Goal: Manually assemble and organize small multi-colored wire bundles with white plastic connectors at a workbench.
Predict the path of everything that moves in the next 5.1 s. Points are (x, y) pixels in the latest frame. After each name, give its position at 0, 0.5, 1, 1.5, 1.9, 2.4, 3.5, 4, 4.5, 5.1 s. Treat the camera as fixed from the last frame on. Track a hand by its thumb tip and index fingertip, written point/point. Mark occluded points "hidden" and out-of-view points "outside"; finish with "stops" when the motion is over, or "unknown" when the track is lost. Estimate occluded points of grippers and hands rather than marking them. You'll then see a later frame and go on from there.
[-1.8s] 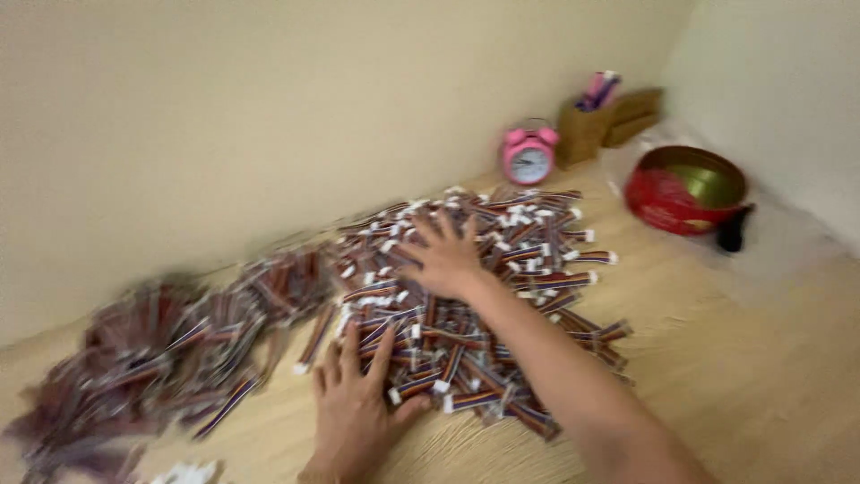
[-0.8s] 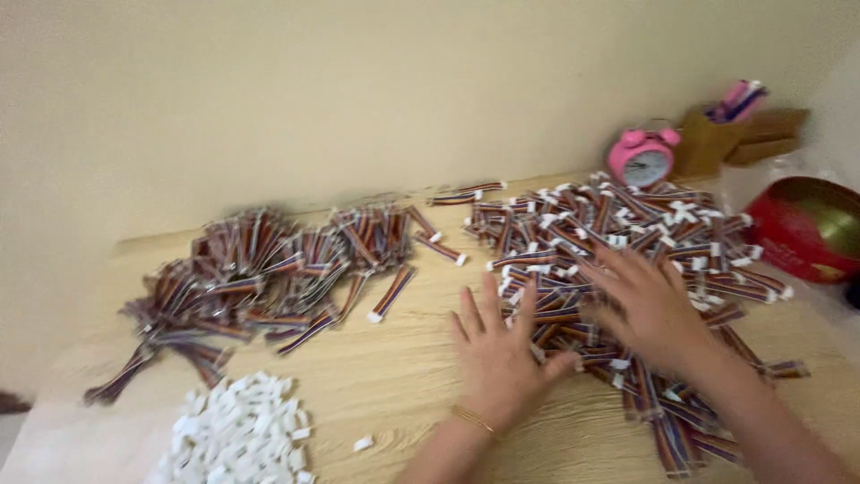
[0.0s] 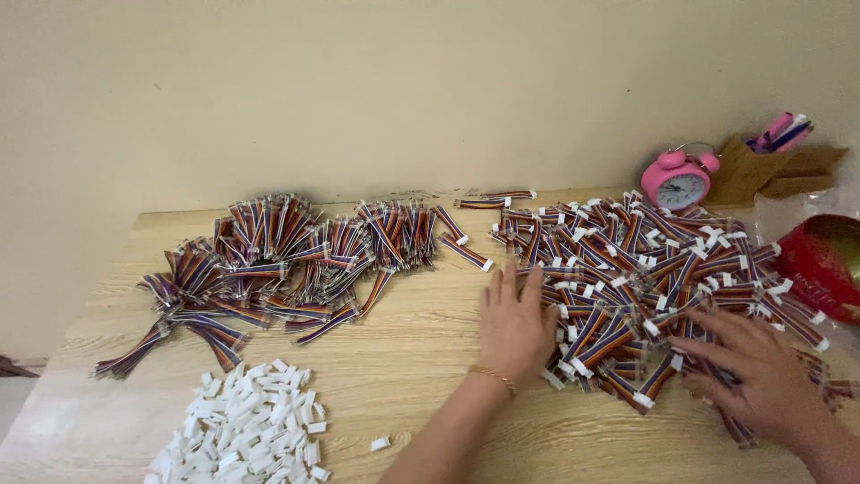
pile of wires with white connectors: (652, 296) (620, 275) (600, 281) (691, 291) (691, 294) (697, 307) (578, 304) stops
thick bundle of bare multicolored wires: (399, 234) (399, 234) (399, 234) (399, 234) (399, 234) (399, 234) (399, 234) (390, 260) (383, 260) (389, 256)
left hand: (559, 305)/(539, 262) (527, 262)/(487, 238) (556, 265)/(530, 255) (590, 349)/(552, 271) (620, 362)/(576, 288) (562, 383)/(549, 302) (332, 428)/(331, 398) (393, 369)/(367, 316) (370, 332)/(371, 324) (276, 342)/(284, 330)
right hand: (688, 379)/(675, 343) (468, 201)/(466, 195) (525, 216)/(519, 207) (557, 265)/(558, 243) (574, 273)/(571, 260) (547, 247)/(546, 226) (398, 231)/(387, 229) (338, 223)/(349, 225) (362, 232)/(357, 221) (366, 305)/(342, 312)

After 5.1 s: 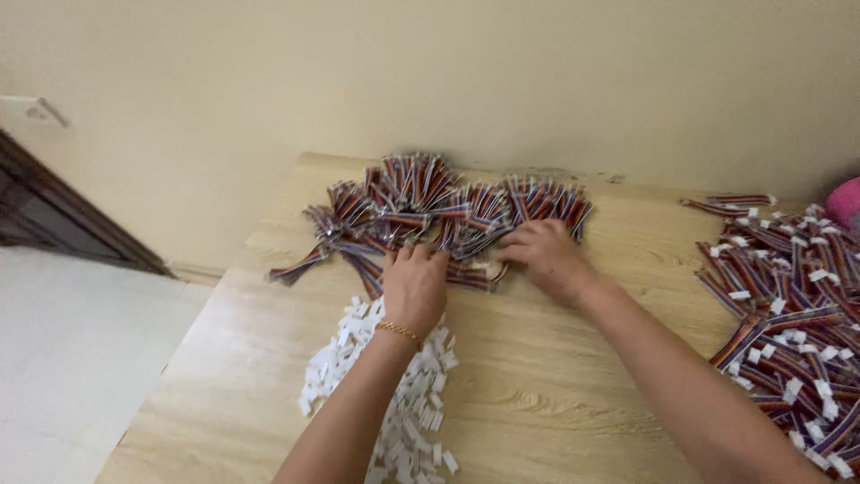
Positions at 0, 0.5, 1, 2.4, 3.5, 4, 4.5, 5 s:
large heap of bare multicolored wires: (403, 219) (403, 219) (403, 219) (403, 219) (403, 219) (403, 219) (405, 210) (490, 214)
thick bundle of bare multicolored wires: (548, 212) (541, 223) (560, 257) (580, 357) (558, 411) (569, 423) stops
left hand: (436, 271)/(443, 262) (504, 241)/(500, 207) (470, 222)/(481, 197) (472, 264)/(468, 262) (458, 337)/(453, 290) (346, 263)/(301, 236) (391, 206)/(357, 190) (477, 220)/(444, 196)
right hand: (521, 254)/(495, 257) (503, 190)/(500, 185) (550, 220)/(550, 222) (588, 307)/(589, 291) (556, 378)/(564, 353) (527, 323)/(547, 268) (432, 261)/(431, 199) (510, 271)/(511, 218)

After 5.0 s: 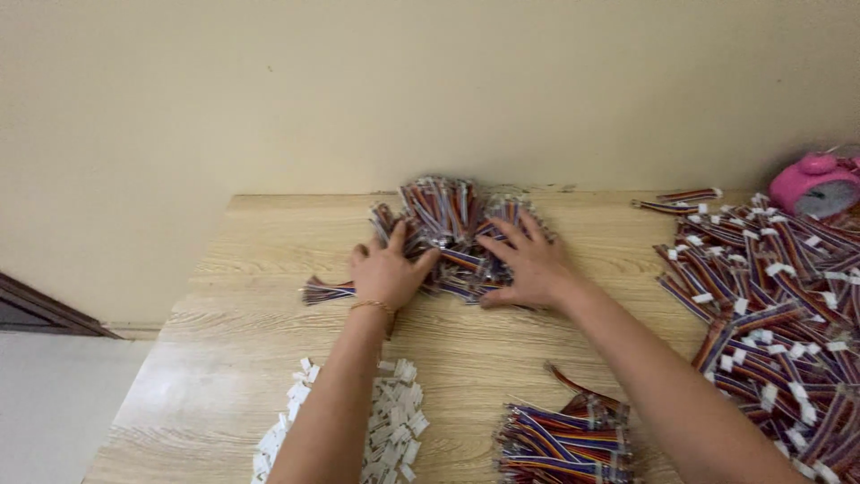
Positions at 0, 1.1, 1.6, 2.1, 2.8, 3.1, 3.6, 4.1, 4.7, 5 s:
large heap of bare multicolored wires: (454, 239) (566, 244) stops
small bunch of multicolored wires: (331, 289) (398, 302) (396, 261) (429, 232) (601, 376) (599, 394) (609, 395) (656, 466) (647, 458) outside
left hand: (440, 251)/(402, 227) (415, 340)/(393, 273) (391, 270)/(378, 276) (446, 253)/(441, 243) (594, 380)/(583, 373) (598, 395)/(586, 383) (596, 386)/(595, 371) (649, 461)/(663, 448) (625, 474)/(626, 455) (613, 476)/(619, 466)
right hand: (484, 302)/(476, 241) (560, 385)/(555, 309) (590, 411)/(590, 336) (670, 423)/(658, 338) (647, 455)/(635, 391) (651, 471)/(631, 412) outside/(650, 423) (677, 393)/(661, 392) (720, 379)/(712, 381) (780, 365)/(764, 364)

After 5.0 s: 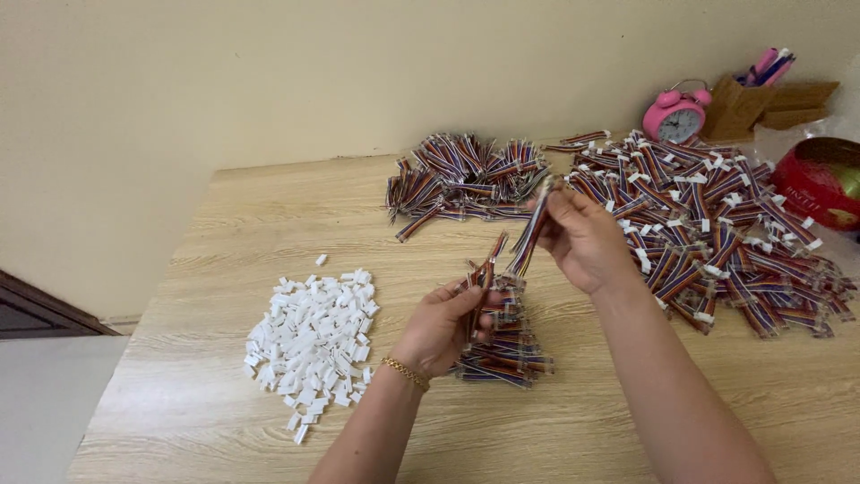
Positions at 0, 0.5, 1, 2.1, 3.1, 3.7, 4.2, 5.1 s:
small bunch of multicolored wires: (484, 289) (384, 287) (392, 295) (496, 285) (478, 269) hidden hidden hidden
single multicolored ribbon wire: (419, 222) (419, 222) (419, 222) (419, 222) (426, 223) (433, 231) (482, 281) (490, 328)
left hand: (478, 287)/(484, 284) (362, 267)/(390, 266) (382, 283)/(397, 276) (463, 279)/(464, 264) (419, 239)/(402, 238) (435, 254)/(422, 261) (422, 292)/(418, 281) (491, 363)/(479, 320)
right hand: (554, 190)/(552, 197) (531, 231)/(536, 237) (500, 261)/(508, 257) (503, 246)/(502, 247) (482, 272)/(477, 260) (465, 282)/(462, 263) (491, 299)/(481, 303) (508, 339)/(499, 316)

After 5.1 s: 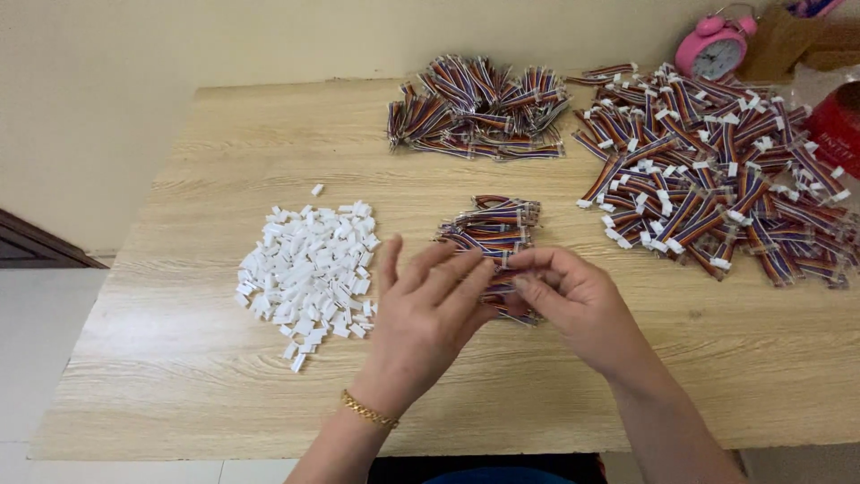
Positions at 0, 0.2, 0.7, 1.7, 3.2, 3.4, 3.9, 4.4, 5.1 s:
single multicolored ribbon wire: (503, 272) (497, 280) (503, 292) (497, 337) (489, 276) (486, 273) (480, 272) stops
left hand: (501, 308)/(493, 263) (475, 290)/(484, 275) (481, 311)/(495, 313) (482, 345)/(485, 351) (482, 282)/(488, 277) (479, 284)/(483, 273) (472, 279)/(479, 272) stops
right hand: (520, 283)/(512, 259) (513, 284)/(500, 265) (519, 294)/(512, 268) (508, 337)/(516, 351) (494, 294)/(482, 296) (493, 291)/(481, 291) (487, 287)/(480, 289) (479, 284)/(471, 286) (480, 286)/(473, 285)

